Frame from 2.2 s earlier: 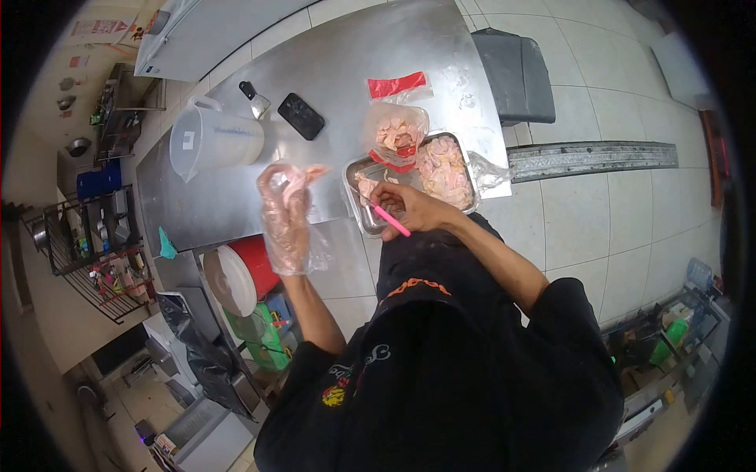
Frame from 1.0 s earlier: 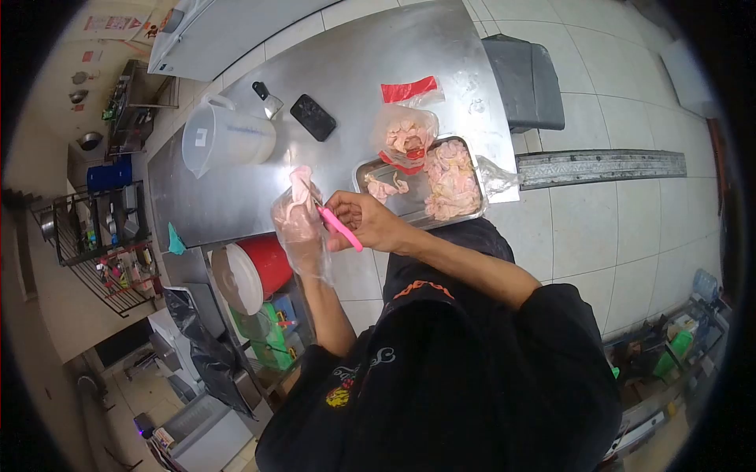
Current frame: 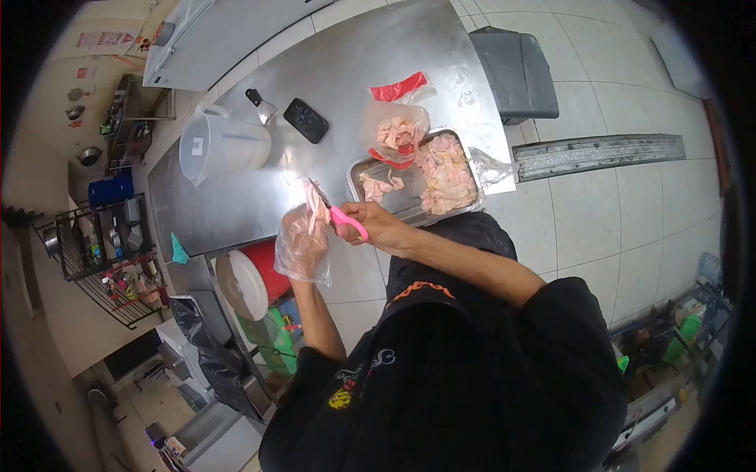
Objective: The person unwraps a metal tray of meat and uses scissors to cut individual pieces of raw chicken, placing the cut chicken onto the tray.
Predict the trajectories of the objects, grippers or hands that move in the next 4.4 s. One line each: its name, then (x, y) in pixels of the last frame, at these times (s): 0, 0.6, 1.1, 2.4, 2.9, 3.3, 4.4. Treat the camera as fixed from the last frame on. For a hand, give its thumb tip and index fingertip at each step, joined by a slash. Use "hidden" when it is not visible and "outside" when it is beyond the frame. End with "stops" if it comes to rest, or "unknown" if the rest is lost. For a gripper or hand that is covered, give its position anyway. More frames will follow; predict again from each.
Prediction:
pink-handled scissors: (334, 212) (348, 209) (351, 192) (440, 181) (382, 212) (367, 207) (319, 222)
raw chicken piece: (314, 203) (333, 199) (333, 189) hidden hidden hidden hidden
raw chicken piece: (373, 188) (373, 188) hidden (367, 186) (334, 188) (330, 207) (300, 209)
left hand: (322, 215)/(322, 213) (329, 195)/(336, 173) (327, 193)/(325, 174) (361, 174)/(358, 169) (327, 194)/(307, 177) (317, 216)/(302, 188) (289, 206)/(282, 193)
right hand: (333, 228)/(341, 225) (349, 224)/(345, 221) (346, 220)/(352, 204) (433, 197)/(437, 181) (385, 224)/(382, 219) (372, 228)/(368, 212) (325, 245)/(315, 229)

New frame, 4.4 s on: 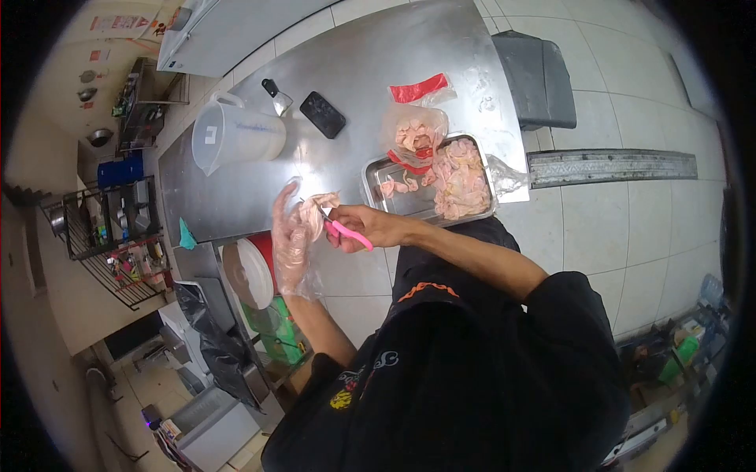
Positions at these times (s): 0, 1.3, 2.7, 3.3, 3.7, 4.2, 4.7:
pink-handled scissors: (334, 225) (347, 214) (460, 172) (452, 207) (439, 222) (378, 223) (364, 235)
raw chicken piece: (315, 210) (326, 203) (423, 194) hidden hidden hidden hidden
small raw chicken piece: (390, 188) (390, 188) (390, 188) (390, 190) (393, 196) (349, 212) (345, 223)
left hand: (305, 208)/(298, 193) (333, 206)/(331, 188) (418, 199)/(417, 184) (388, 184)/(387, 178) (396, 184)/(391, 180) (357, 209)/(341, 183) (350, 218)/(335, 191)
right hand: (339, 249)/(329, 232) (346, 240)/(357, 223) (442, 191)/(458, 172) (443, 230)/(453, 211) (436, 241)/(449, 225) (380, 239)/(376, 232) (369, 258)/(362, 242)

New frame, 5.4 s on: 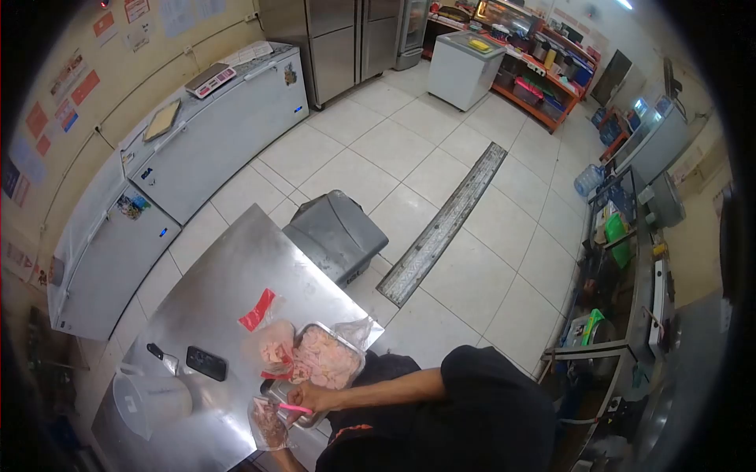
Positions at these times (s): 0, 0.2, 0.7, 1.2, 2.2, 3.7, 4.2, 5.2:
pink-handled scissors: (287, 407) (292, 406) (286, 405) (326, 329) (338, 334) (275, 429) (276, 447) (268, 430)
raw chicken piece: hidden hidden hidden hidden hidden (241, 423) (241, 456) (250, 425)
left hand: (275, 402)/(263, 392) (278, 406)/(277, 397) (276, 407)/(269, 395) (294, 379)/(281, 375) (287, 336)/(285, 335) (233, 419)/(227, 420) (233, 455)/(213, 441) (248, 422)/(251, 422)
right hand: (292, 419)/(294, 409) (297, 418)/(293, 410) (290, 421)/(285, 403) (319, 346)/(325, 328) (329, 347)/(333, 330) (281, 435)/(279, 439) (282, 452)/(287, 455) (276, 445)/(272, 434)

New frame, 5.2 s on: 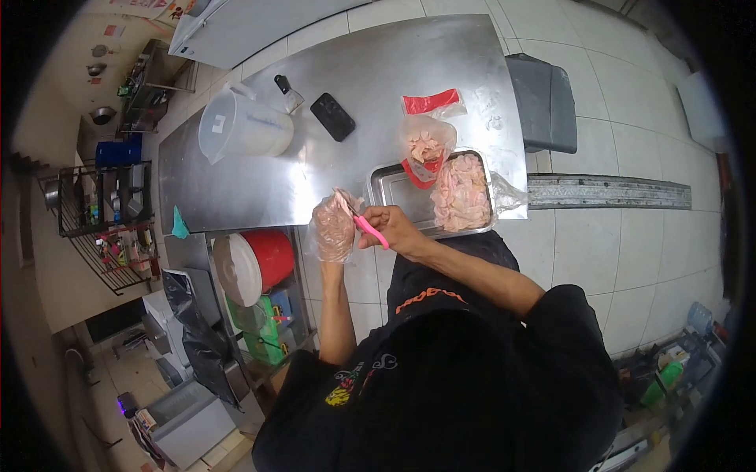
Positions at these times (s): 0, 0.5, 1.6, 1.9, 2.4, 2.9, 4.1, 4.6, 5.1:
pink-handled scissors: (361, 222) (365, 210) (522, 147) (521, 174) (508, 167) (501, 176) (376, 222) (351, 216) (380, 200)
raw chicken piece: (345, 203) (346, 197) (436, 204) (438, 206) hidden hidden hidden hidden hidden
raw chicken piece: hidden hidden hidden hidden hidden hidden (346, 172) (344, 193) (359, 184)
left hand: (346, 198)/(348, 201) (349, 189)/(349, 194) (443, 193)/(436, 185) (427, 196)/(434, 179) (442, 133)/(437, 132) (433, 145)/(427, 138) (325, 155)/(320, 168) (331, 192)/(346, 176) (360, 189)/(360, 176)
right hand: (356, 244)/(362, 229) (360, 227)/(368, 223) (515, 160)/(506, 143) (505, 182)/(508, 170) (494, 177)/(495, 161) (478, 190)/(493, 173) (381, 243)/(371, 232) (352, 251)/(344, 223) (371, 228)/(378, 205)

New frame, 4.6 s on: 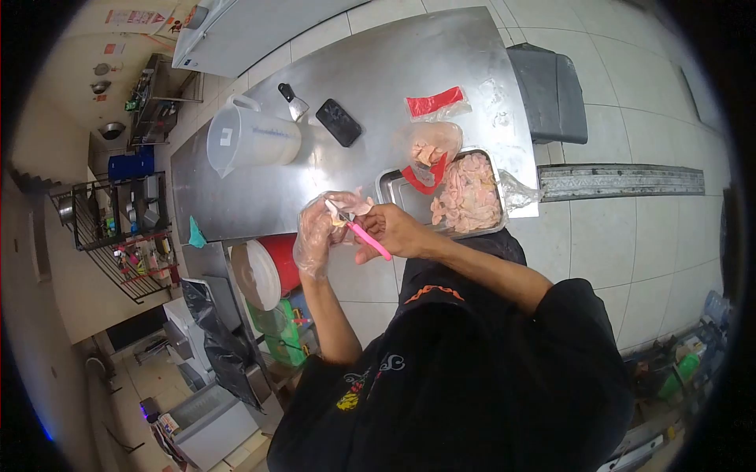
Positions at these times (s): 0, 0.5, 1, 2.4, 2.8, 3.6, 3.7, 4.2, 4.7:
pink-handled scissors: (356, 229) (382, 212) (387, 211) (367, 243) (367, 250) (380, 224) (381, 224) (389, 216) (465, 169)
raw chicken piece: (346, 208) (362, 196) (371, 202) (348, 225) (344, 232) (360, 209) (362, 207) (373, 204) (430, 207)
left hand: (332, 208)/(347, 190) (363, 201)/(363, 187) (381, 204)/(377, 197) (341, 239)/(318, 207) (341, 238)/(355, 213) (373, 209)/(370, 209) (376, 210)/(373, 211) (382, 215)/(382, 209) (437, 229)/(437, 209)
right hand: (357, 263)/(350, 235) (375, 240)/(381, 216) (378, 233)/(384, 216) (369, 266)/(352, 242) (370, 282)/(366, 254) (374, 245)/(386, 233) (372, 245)/(386, 233) (379, 235)/(394, 226) (452, 188)/(460, 177)

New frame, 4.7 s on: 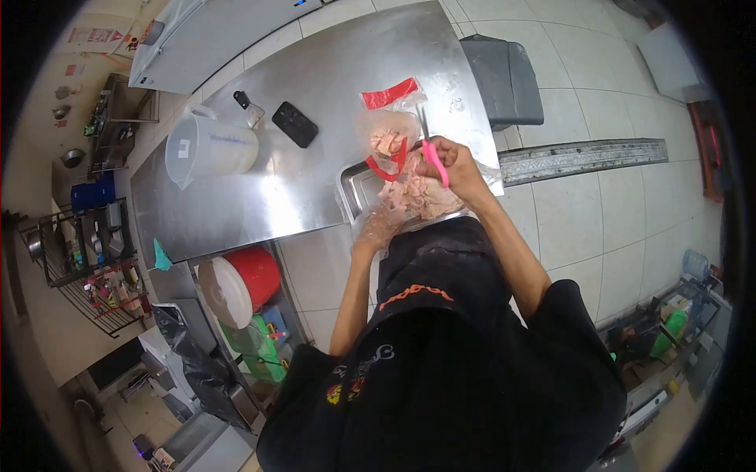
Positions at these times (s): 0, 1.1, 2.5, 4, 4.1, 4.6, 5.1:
pink-handled scissors: (428, 147) (473, 187) (471, 187) (324, 210) (319, 200) (323, 206) (327, 191)
raw chicken piece: hidden hidden (386, 138) (320, 173) (307, 181) (304, 181) (310, 170)
left hand: (404, 217)/(402, 197) (426, 179)/(421, 165) (383, 134)/(378, 111) (298, 180)/(281, 161) (295, 184)/(278, 167) (303, 176)/(313, 180) (315, 172)/(315, 169)
right hand: (416, 167)/(423, 156) (458, 193)/(475, 181) (458, 191)/(469, 178) (327, 235)/(311, 217) (318, 224)/(304, 199) (318, 235)/(320, 209) (315, 208)/(322, 200)

